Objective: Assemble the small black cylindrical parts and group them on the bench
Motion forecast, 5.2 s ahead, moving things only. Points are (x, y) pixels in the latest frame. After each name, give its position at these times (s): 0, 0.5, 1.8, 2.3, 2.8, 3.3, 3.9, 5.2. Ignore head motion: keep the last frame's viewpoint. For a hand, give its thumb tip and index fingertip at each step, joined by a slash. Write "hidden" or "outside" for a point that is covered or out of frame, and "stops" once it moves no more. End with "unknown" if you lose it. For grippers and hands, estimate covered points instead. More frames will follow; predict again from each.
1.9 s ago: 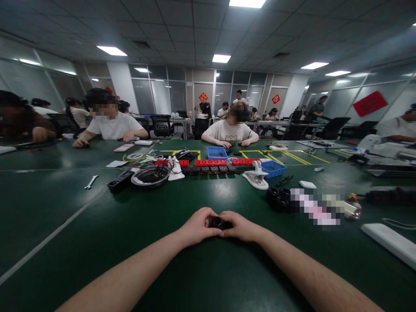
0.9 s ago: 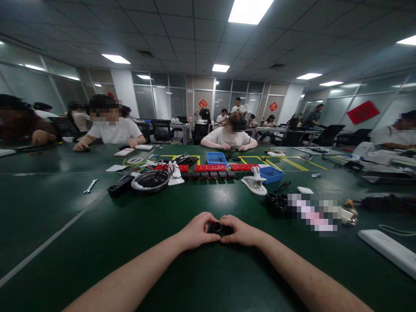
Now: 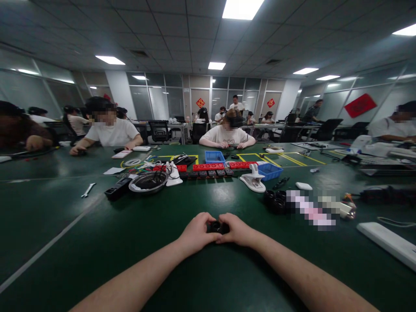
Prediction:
black cylindrical part: (223, 228) (222, 230) (222, 229) (218, 224) (227, 212) (226, 222) (302, 260) (294, 217)
black cylindrical part: (213, 227) (213, 228) (213, 226) (208, 226) (206, 221) (209, 227) (224, 221) hidden
left hand: (221, 237)/(214, 226) (219, 237)/(215, 226) (218, 233)/(213, 219) (217, 237)/(211, 230) (214, 228)/(209, 220) (216, 238)/(209, 229) (232, 266)/(228, 245) (227, 255)/(213, 257)
right hand: (216, 243)/(221, 230) (215, 244)/(215, 230) (214, 239)/(220, 224) (213, 233)/(212, 220) (224, 216)/(225, 208) (223, 232)/(225, 224) (291, 258)/(294, 252) (215, 222)/(221, 215)

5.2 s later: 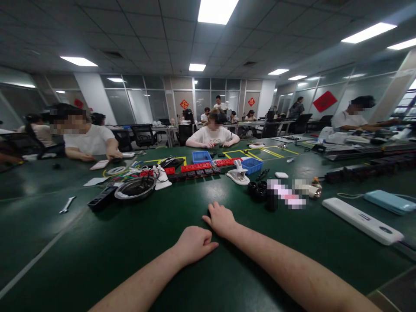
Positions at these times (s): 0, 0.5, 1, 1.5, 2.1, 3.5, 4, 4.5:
left hand: (216, 244)/(205, 248) (218, 243)/(206, 247) (218, 241)/(208, 245) (218, 239)/(208, 244) (217, 241)/(210, 245) (205, 233)/(207, 238) unknown
right hand: (204, 217)/(210, 210) (282, 246)/(276, 236) (283, 195)/(291, 192) (271, 204)/(271, 196) (272, 202)/(273, 191) (188, 224)/(186, 218) (191, 225)/(182, 215) (196, 224)/(189, 201)

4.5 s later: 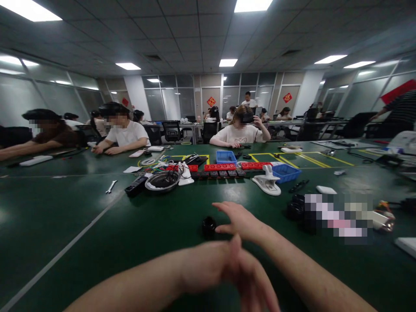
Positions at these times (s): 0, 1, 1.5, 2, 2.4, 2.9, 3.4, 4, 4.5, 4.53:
black cylindrical part: (209, 227) (219, 229) (222, 225) (222, 233) (223, 231) (223, 228) stops
left hand: (237, 297)/outside (218, 239)/(220, 223) (229, 234)/(222, 221) (225, 245)/(229, 223) (226, 245)/(227, 226) (228, 239)/(223, 225) (227, 241)/(226, 225) (228, 239)/(223, 226) (227, 234)/(223, 223) (226, 234)/(223, 222)
right hand: (218, 230)/(212, 204) (219, 244)/(218, 232) (217, 241)/(224, 223) (224, 248)/(220, 233) (226, 248)/(224, 235) (221, 245)/(221, 228) (225, 245)/(222, 234) (223, 245)/(229, 233) (222, 241)/(219, 220) (223, 241)/(219, 221)

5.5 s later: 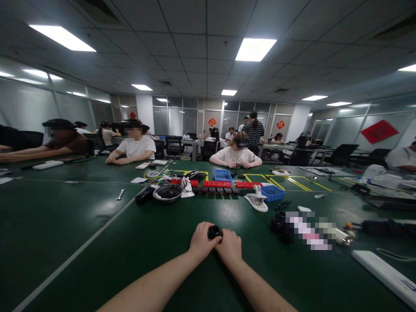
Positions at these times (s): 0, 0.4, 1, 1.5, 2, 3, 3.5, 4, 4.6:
left hand: (219, 238)/(215, 230) (217, 240)/(203, 219) (194, 252)/(200, 221) (184, 232)/(201, 214) (188, 220)/(200, 204) (192, 207)/(190, 204) (193, 213)/(190, 211) (215, 236)/(216, 211) (218, 240)/(217, 228)
right hand: (219, 239)/(221, 238) (221, 248)/(230, 229) (246, 229)/(254, 214) (248, 207)/(250, 187) (243, 202)/(251, 185) (231, 200)/(230, 191) (234, 203)/(234, 204) (228, 227)/(223, 215) (215, 242)/(217, 237)

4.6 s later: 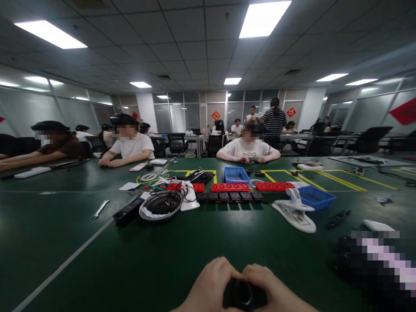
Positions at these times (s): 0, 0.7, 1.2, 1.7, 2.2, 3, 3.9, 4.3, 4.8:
black cylindrical part: (242, 294) (240, 287) (237, 286) (237, 287) (238, 289) (241, 283) (235, 279) (241, 287) (242, 289)
left hand: outside/(242, 284) outside/(243, 278) outside/(243, 282) (250, 308)/(241, 277) outside/(242, 280) (252, 310)/(244, 271) (243, 297)/(240, 268) (246, 311)/(246, 273) outside/(244, 274)
right hand: outside/(245, 300) outside/(238, 289) outside/(231, 287) unknown

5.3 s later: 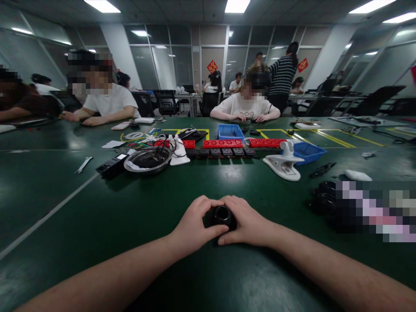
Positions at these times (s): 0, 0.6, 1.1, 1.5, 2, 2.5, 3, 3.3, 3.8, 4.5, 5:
black cylindrical part: (222, 216) (222, 217) (223, 217) (220, 216) (226, 219) (226, 218) (226, 223) (228, 234) (228, 244) (227, 242) (227, 235)
left hand: (226, 228)/(225, 207) (224, 229)/(230, 207) (225, 229)/(230, 207) (225, 230)/(219, 209) (227, 233)/(232, 208) (227, 234)/(231, 209) (233, 240)/(229, 216) (235, 249)/(227, 227) (231, 263)/(236, 234) (232, 262)/(235, 232) (234, 253)/(227, 231)
right hand: (220, 242)/(218, 212) (231, 233)/(217, 218) (231, 231)/(218, 218) (218, 233)/(224, 217) (234, 236)/(218, 217) (233, 236)/(218, 220) (232, 244)/(221, 225) (227, 246)/(236, 235) (236, 266)/(223, 241) (236, 261)/(225, 240) (225, 252)/(235, 237)

